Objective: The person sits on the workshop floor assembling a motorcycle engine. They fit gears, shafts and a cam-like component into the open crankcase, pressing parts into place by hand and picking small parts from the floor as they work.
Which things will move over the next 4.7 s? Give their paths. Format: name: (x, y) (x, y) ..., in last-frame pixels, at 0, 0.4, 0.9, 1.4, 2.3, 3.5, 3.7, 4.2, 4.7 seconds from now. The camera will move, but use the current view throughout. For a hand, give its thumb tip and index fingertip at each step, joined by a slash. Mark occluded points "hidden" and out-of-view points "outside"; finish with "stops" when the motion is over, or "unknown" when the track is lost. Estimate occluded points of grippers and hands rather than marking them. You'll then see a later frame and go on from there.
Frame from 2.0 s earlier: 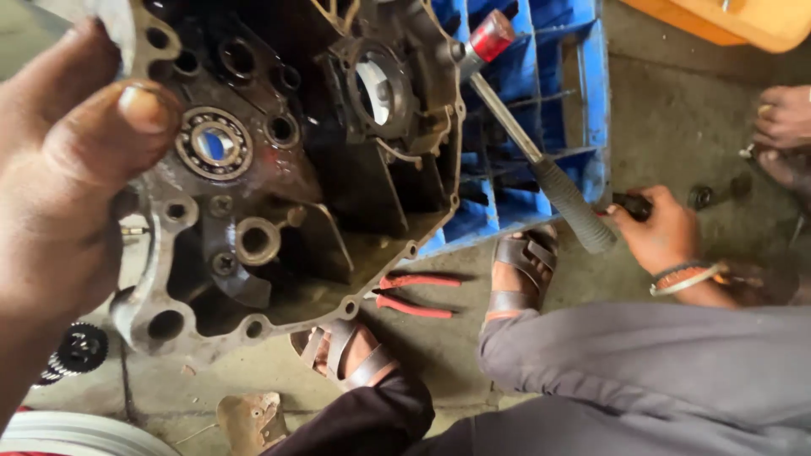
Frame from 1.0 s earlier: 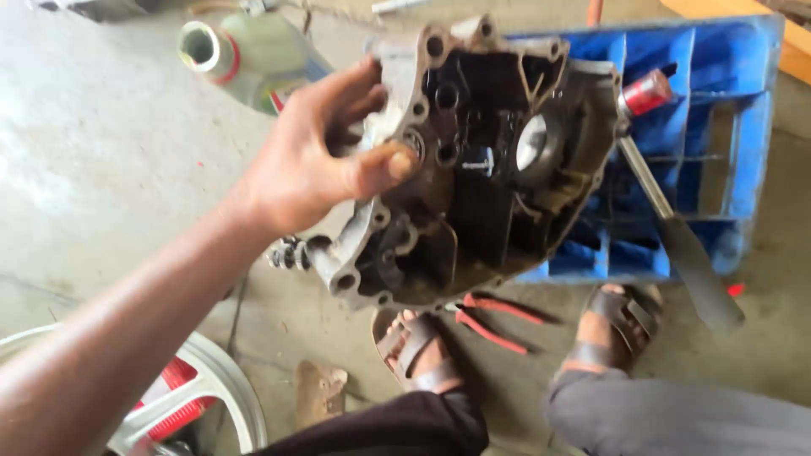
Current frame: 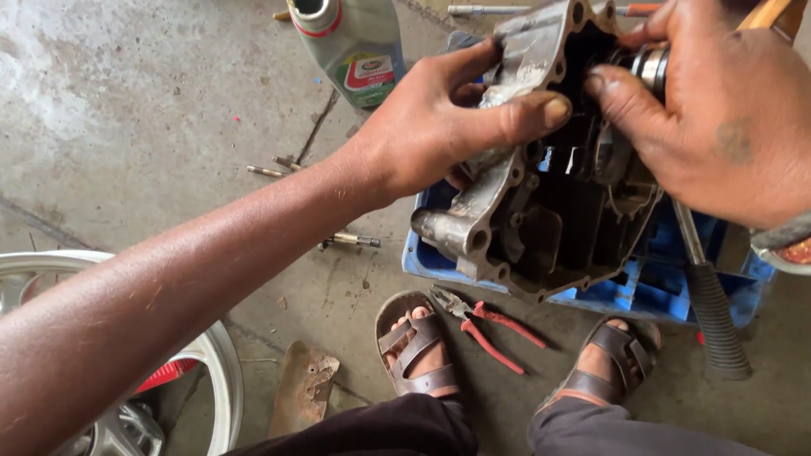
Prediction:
metal engine crankcase half: (545, 165) (544, 166) (540, 163) (550, 160) (570, 159) (584, 155) (594, 157) (589, 142) (551, 153)
black grooved gear shift drum: (634, 71) (632, 75) (622, 82) (609, 70) (647, 63) (635, 65) (645, 67) (684, 121) (715, 164)
left hand: (548, 124)/(515, 58) (559, 139)/(526, 64) (556, 153)/(508, 60) (543, 121)/(484, 33) (581, 94)/(537, 34) (656, 79)/(610, 39) (646, 93)/(609, 45) (657, 129)/(587, 50) (514, 107)/(466, 39)
right hand: (593, 86)/(643, 24) (602, 93)/(655, 36) (602, 83)/(661, 21) (624, 84)/(622, 94) (636, 92)/(616, 61) (628, 68)/(619, 59) (640, 83)/(623, 95) unknown

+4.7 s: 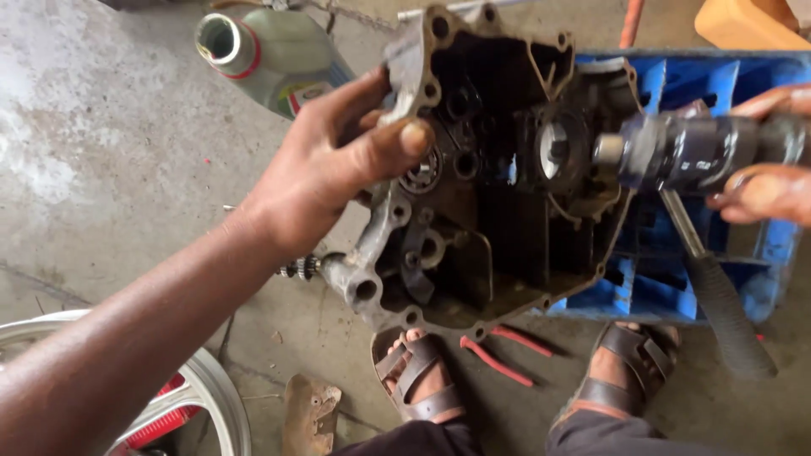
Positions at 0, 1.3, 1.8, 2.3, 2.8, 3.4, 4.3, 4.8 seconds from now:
metal engine crankcase half: (488, 177) (415, 226) (428, 240) (438, 227) (456, 220) (456, 220) (434, 240) (439, 219)
black grooved gear shift drum: (697, 152) (570, 153) (501, 180) (474, 146) (422, 139) (432, 141) (463, 143) (469, 103)
left hand: (421, 147)/(398, 66) (372, 223)/(368, 97) (377, 260)/(371, 120) (382, 234)/(369, 119) (361, 212)/(355, 132) (362, 201)/(357, 132) (364, 216)/(362, 137) (362, 194)/(375, 147)
right hand: (726, 193)/(718, 147) (606, 193)/(618, 142) (520, 221)/(508, 165) (504, 180)/(454, 130) (472, 129)/(413, 87) (460, 162)/(427, 104) (481, 189)/(444, 111) (471, 136)/(447, 68)

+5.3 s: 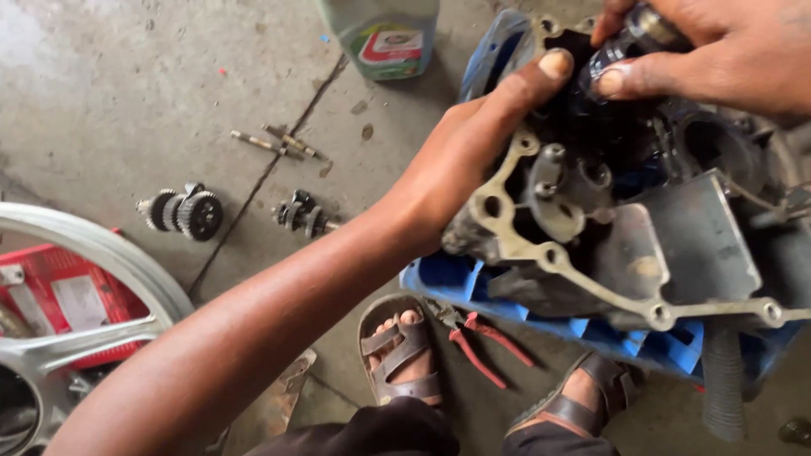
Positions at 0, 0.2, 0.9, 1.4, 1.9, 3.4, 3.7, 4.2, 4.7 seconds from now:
metal engine crankcase half: (640, 190) (644, 192) (641, 176) (653, 166) (670, 189) (662, 183) (661, 189) (654, 183) (635, 196)
black grooved gear shift drum: (621, 53) (609, 60) (595, 70) (611, 42) (648, 64) (640, 61) (642, 73) (673, 226) (705, 383)
left hand: (547, 60)/(578, 107) (540, 62)/(589, 105) (532, 49)/(585, 92) (536, 45)/(588, 81) (555, 72)/(576, 116) (547, 75)/(571, 109) (543, 90)/(560, 110) (540, 112)/(534, 112) (544, 149)/(520, 125)
right hand: (603, 84)/(603, 40) (594, 86)/(591, 45) (580, 88)/(594, 58) (577, 63)/(608, 49) (653, 82)/(670, 20) (621, 104)/(643, 21) (629, 108)/(660, 18) unknown

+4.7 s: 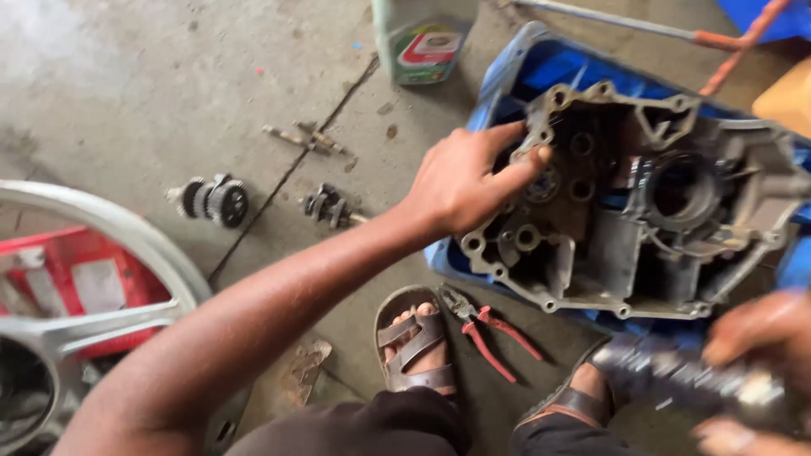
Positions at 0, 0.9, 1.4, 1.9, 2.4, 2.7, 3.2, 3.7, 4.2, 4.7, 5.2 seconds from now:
metal engine crankcase half: (627, 203) (545, 219) stops
black grooved gear shift drum: (684, 377) (333, 283) (341, 305) stops
large gear cluster shaft: (212, 200) (207, 184) (218, 178) (220, 170) (273, 204) (314, 222) (342, 219) (648, 189) (622, 191) (593, 198) (595, 206)
slim shaft with small gears: (332, 206) (332, 206) (332, 206) (303, 188) (336, 215) (363, 238) (473, 331) stops
left hand: (555, 155)/(529, 139) (240, 202)/(158, 154) (243, 200)/(210, 137) (242, 196)/(218, 150) (227, 223)/(258, 147) (248, 249)/(296, 143) (296, 255)/(332, 136) (714, 223)/(689, 93) (681, 154)/(636, 117) (619, 151)/(614, 145) (624, 163)/(619, 148)
right hand: (702, 419)/(727, 345) (353, 312)/(345, 301) (326, 239)/(313, 203) (326, 215)/(297, 200) (349, 245)/(322, 233) (340, 279)/(328, 252) (400, 298)/(397, 248) (765, 186)/(621, 163) (682, 160)/(633, 159) (639, 170)/(597, 167) (645, 176)/(596, 160)

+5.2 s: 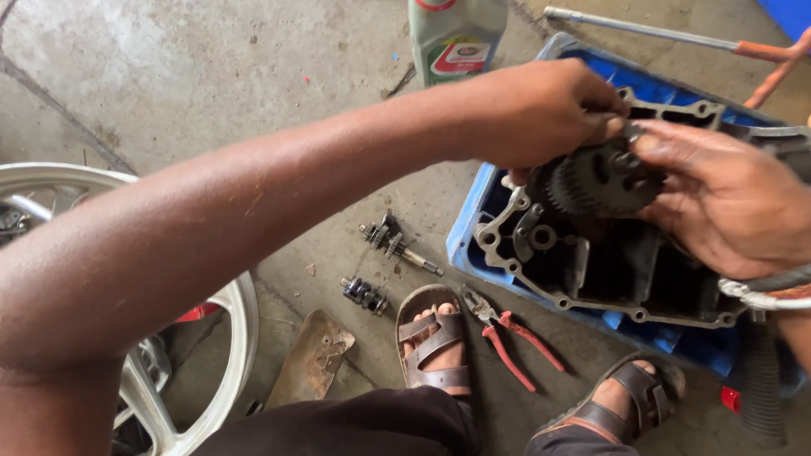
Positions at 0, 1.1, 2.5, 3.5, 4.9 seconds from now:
metal engine crankcase half: (634, 228) (634, 228) (634, 228) (634, 228) (667, 209)
large gear cluster shaft: (601, 177) (602, 182) (619, 198) (600, 202) (594, 202)
left hand: (616, 124)/(620, 114) (559, 224)/(602, 163) (571, 234)/(635, 132) (562, 226)/(631, 130) (557, 225)/(610, 125)
right hand: (650, 142)/(604, 132) (623, 155)/(597, 145) (631, 172)/(601, 155) (626, 159)/(597, 142) (607, 162)/(586, 141)

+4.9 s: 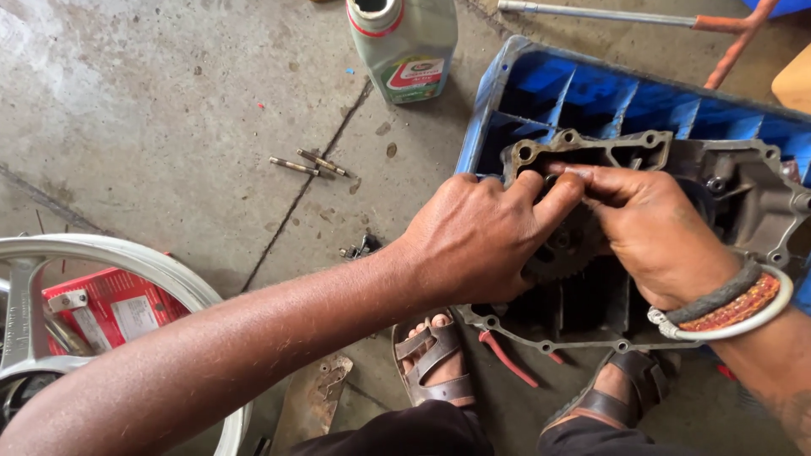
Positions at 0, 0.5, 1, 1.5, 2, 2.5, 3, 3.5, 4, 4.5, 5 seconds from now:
metal engine crankcase half: (634, 241) (639, 236) (636, 237) (635, 239) (608, 244) (612, 233) (611, 216) (590, 210) stops
large gear cluster shaft: (561, 241) (558, 246) (551, 251) (540, 255) (542, 249) (547, 245) (549, 235) (533, 229) (526, 219) stops
slim shaft with small gears: (362, 248) (362, 248) (362, 248) (362, 248) (362, 248) (362, 248) (362, 248) (362, 248) (362, 248) (362, 248) (382, 259)
left hand: (527, 269)/(566, 171) (533, 276)/(573, 182) (535, 275)/(565, 182) (511, 249)/(557, 187) (524, 227)/(556, 181) (532, 254)/(555, 179) (535, 268)/(535, 178) (543, 280)/(528, 187) (498, 264)/(474, 186) (387, 284)/(331, 230) (376, 284)/(370, 234)
right hand: (570, 194)/(547, 171) (572, 200)/(549, 170) (561, 204)/(534, 178) (571, 223)/(543, 176) (557, 202)/(533, 186) (571, 222)/(553, 179) (557, 217)/(539, 201) (558, 222)/(540, 193) (583, 254)/(554, 220) (468, 430)/(458, 411) outside/(475, 433)

